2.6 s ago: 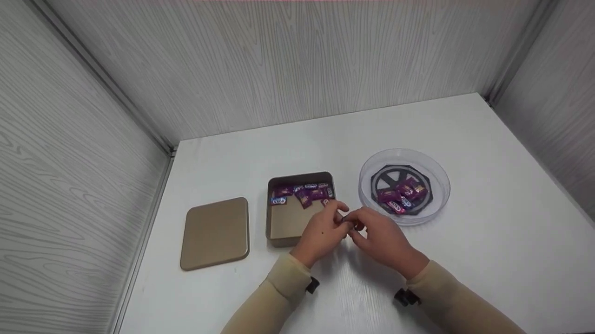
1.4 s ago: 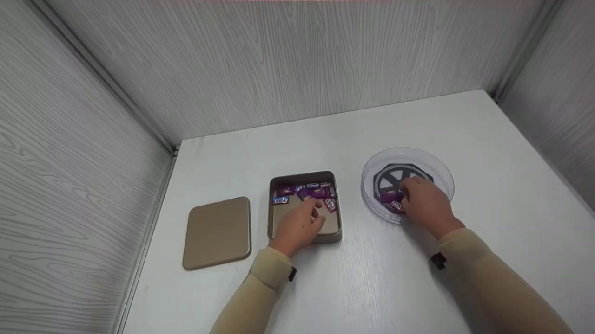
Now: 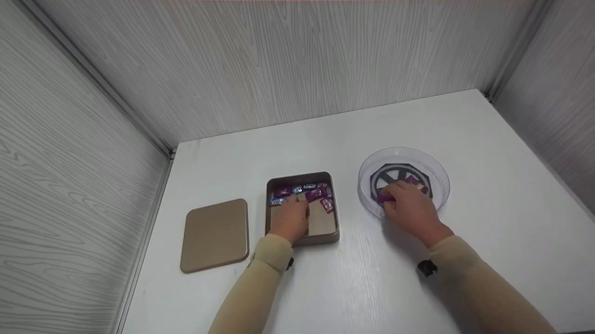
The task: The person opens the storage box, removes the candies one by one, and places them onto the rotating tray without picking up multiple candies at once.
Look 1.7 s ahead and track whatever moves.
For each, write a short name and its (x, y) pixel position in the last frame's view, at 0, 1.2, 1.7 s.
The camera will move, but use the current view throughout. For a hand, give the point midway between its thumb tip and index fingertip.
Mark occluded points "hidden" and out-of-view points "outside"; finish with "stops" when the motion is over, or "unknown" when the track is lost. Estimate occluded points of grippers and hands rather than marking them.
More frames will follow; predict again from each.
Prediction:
purple wrapped candy: (301, 198) (318, 209) (338, 210)
left hand: (303, 212) (318, 210) (337, 213)
right hand: (382, 195) (341, 207) (335, 204)

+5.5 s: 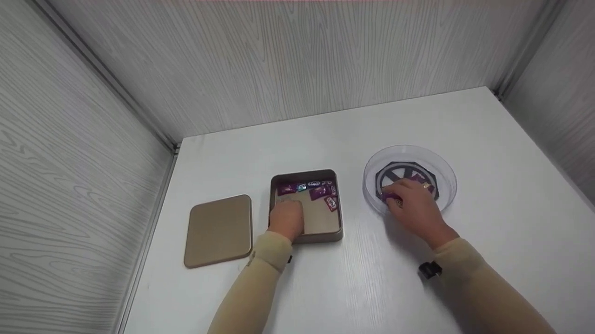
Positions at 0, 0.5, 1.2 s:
left hand: (293, 209) (293, 203) (295, 197)

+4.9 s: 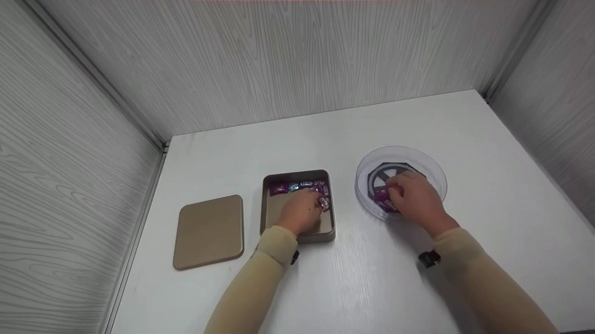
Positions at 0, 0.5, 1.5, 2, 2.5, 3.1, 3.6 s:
purple candy with pink label: (324, 203) (322, 203) (318, 201) (335, 210) (345, 211) (359, 207) (398, 186)
left hand: (316, 197) (315, 202) (319, 197) (334, 201) (342, 202) (339, 200) (314, 196)
right hand: (385, 183) (378, 190) (347, 206) (336, 210) (341, 209) (355, 205) (394, 181)

